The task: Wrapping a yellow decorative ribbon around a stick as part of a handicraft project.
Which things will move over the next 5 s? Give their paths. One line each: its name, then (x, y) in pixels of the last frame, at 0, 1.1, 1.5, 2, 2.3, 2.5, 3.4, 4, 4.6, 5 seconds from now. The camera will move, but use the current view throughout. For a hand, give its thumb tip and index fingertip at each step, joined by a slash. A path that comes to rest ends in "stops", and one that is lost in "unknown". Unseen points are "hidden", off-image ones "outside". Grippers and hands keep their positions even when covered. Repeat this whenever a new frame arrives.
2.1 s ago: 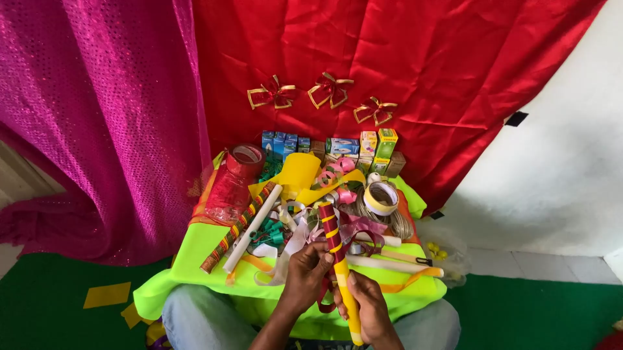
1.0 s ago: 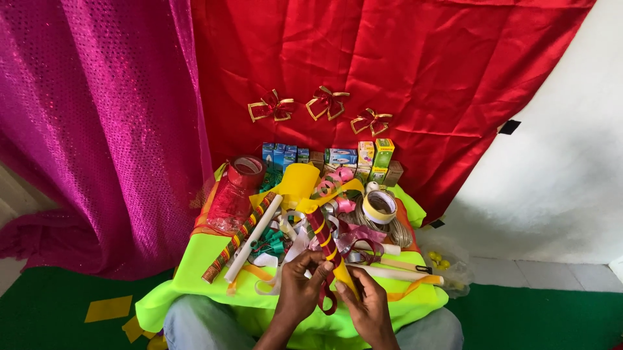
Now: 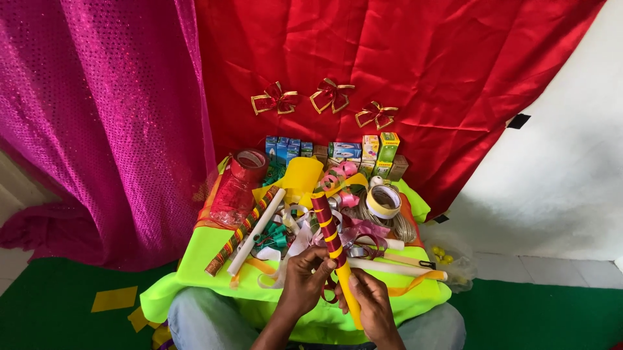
yellow stick with maroon spiral wrapping: (338, 259) (338, 253) (341, 256) (338, 252) (338, 260) (337, 259) (337, 256) (332, 254) (328, 243) (330, 244)
maroon satin ribbon: (329, 290) (329, 287) (331, 288) (331, 293) (329, 290) (328, 288) (326, 288) (324, 287) (325, 284) (327, 276)
left hand: (336, 261)/(340, 259) (326, 255)/(327, 264) (332, 259)/(330, 267) (331, 261)/(332, 271) (329, 258)/(329, 266) (329, 259)/(327, 267) (332, 262)/(330, 269) (332, 263)/(335, 265) (325, 259)/(327, 261) (326, 265)/(327, 274)
right hand: (350, 277)/(336, 275) (348, 272)/(336, 275) (351, 273)/(337, 271) (350, 273)/(338, 273) (349, 275)/(335, 282) (350, 278)/(330, 283) (344, 273)/(334, 266) (346, 272)/(334, 256) (340, 272)/(335, 262) (342, 274)/(341, 261)

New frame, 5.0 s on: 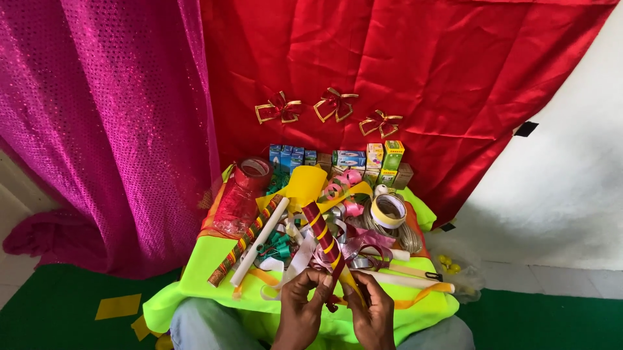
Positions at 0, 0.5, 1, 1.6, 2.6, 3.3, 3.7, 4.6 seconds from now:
yellow stick with maroon spiral wrapping: (335, 257) (336, 263) (327, 258) (330, 269) (346, 265) (340, 265) stops
maroon satin ribbon: (332, 290) (332, 300) (335, 290) (328, 302) (340, 301) (336, 301) (334, 299) (334, 309)
right hand: (348, 287)/(346, 274) (348, 287)/(340, 277) (342, 286)/(342, 276) (342, 291)/(334, 282) (355, 288)/(347, 277) (351, 289)/(341, 276) (353, 288)/(343, 278) (338, 297)/(338, 271)

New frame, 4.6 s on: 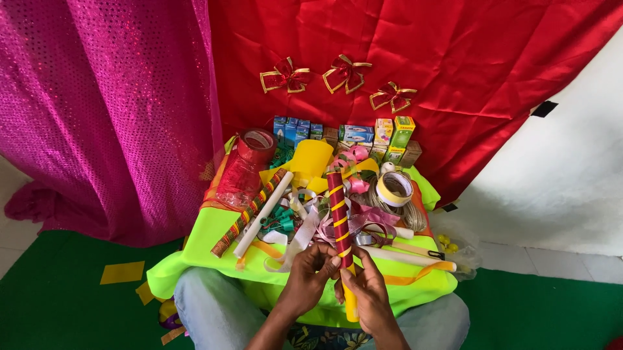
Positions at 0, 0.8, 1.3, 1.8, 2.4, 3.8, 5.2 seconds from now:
yellow stick with maroon spiral wrapping: (343, 243) (330, 228) (318, 230) (300, 223) (301, 231) (289, 193) (314, 222)
maroon satin ribbon: (339, 282) (338, 254) (331, 244) (323, 246) (329, 248) (325, 217) (339, 234)
left hand: (341, 259)/(340, 264) (335, 252)/(330, 254) (331, 245)/(325, 237) (312, 229)/(305, 230) (313, 232)/(313, 240) (299, 196)/(281, 208) (316, 220)/(299, 233)
right hand: (342, 271)/(343, 246) (339, 269)/(344, 241) (342, 264)/(347, 241) (342, 263)/(347, 243) (338, 266)/(332, 271) (359, 221)/(355, 210) (346, 248)/(349, 249)

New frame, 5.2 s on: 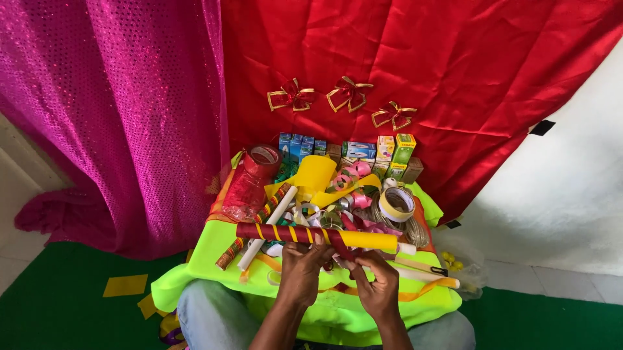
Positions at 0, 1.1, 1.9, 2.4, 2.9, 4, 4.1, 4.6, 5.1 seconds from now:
yellow stick with maroon spiral wrapping: (317, 236) (318, 241) (340, 223) (339, 226) (320, 236) (314, 249) (318, 248) (332, 237) (327, 242)
maroon satin ribbon: (342, 249) (339, 248) (352, 245) (350, 252) (336, 264) (326, 280) (328, 278) (333, 276) (333, 279)
left hand: (319, 234)/(303, 247) (335, 244)/(331, 258) (350, 257)/(342, 245) (339, 249)/(342, 244) (296, 216)/(325, 222) (268, 208)/(305, 227) (267, 209)/(314, 213) (318, 228)/(331, 229) (326, 242)/(340, 238)
right hand: (349, 263)/(352, 264) (396, 268)/(391, 248) (353, 272)/(362, 243) (354, 275)/(356, 247) (341, 282)/(339, 255) (340, 294)/(333, 265) (342, 294)/(337, 263) (347, 285)/(347, 255) (344, 290)/(343, 259)

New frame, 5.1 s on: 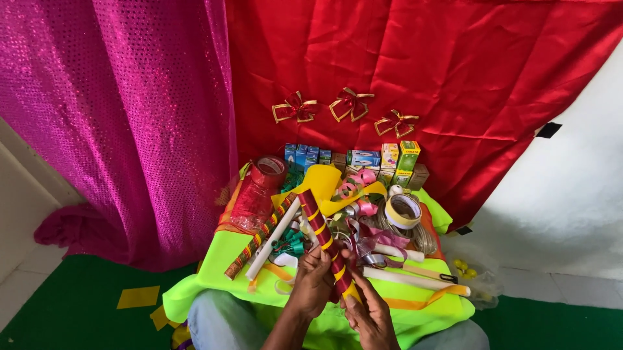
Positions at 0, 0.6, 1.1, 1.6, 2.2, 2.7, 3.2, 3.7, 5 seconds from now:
yellow stick with maroon spiral wrapping: (332, 251) (333, 249) (330, 251) (333, 247) (343, 243) (342, 243) (341, 246) stops
maroon satin ribbon: (339, 288) (338, 291) (335, 290) (339, 288) (344, 279) (348, 276) (347, 274) (351, 276) (349, 291)
left hand: (330, 251)/(344, 247) (331, 263)/(330, 252) (333, 265)/(334, 259) (337, 274)/(339, 271) (343, 281)/(342, 288) (347, 277)/(350, 278) (347, 274)/(351, 269) (349, 280)/(349, 287) (349, 277)/(355, 274)
right hand: (350, 299)/(349, 268) (350, 297)/(349, 269) (346, 300)/(347, 272) (350, 297)/(351, 269) (357, 292)/(360, 265) stops

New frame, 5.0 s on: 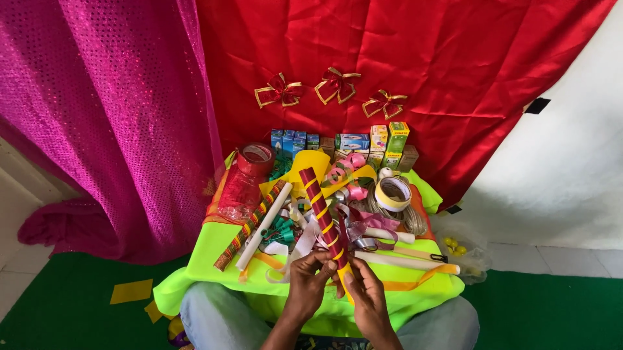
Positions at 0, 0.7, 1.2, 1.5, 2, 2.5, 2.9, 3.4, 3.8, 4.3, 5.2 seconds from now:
yellow stick with maroon spiral wrapping: (330, 235) (332, 232) (331, 230) (323, 226) (325, 226) (324, 226) (323, 228) (326, 225) (314, 225) (320, 223) (285, 236)
maroon satin ribbon: (340, 276) (339, 274) (338, 271) (336, 258) (338, 264) (339, 262) (338, 265) (339, 263) (337, 256) (334, 267) (325, 252)
left hand: (339, 263)/(345, 259) (342, 262)/(342, 263) (339, 262)/(345, 260) (334, 256)/(333, 260) (338, 262)/(336, 262) (336, 262)/(334, 263) (335, 264)/(337, 266) (335, 263)/(338, 260) (332, 260)/(330, 264) (334, 262)/(333, 264) (328, 251)/(325, 251)
right hand: (347, 274)/(339, 257) (349, 272)/(339, 255) (345, 275)/(344, 253) (334, 276)/(338, 254) (343, 277)/(342, 255) (347, 273)/(346, 258) (350, 275)/(338, 263) (339, 279)/(339, 254) stops

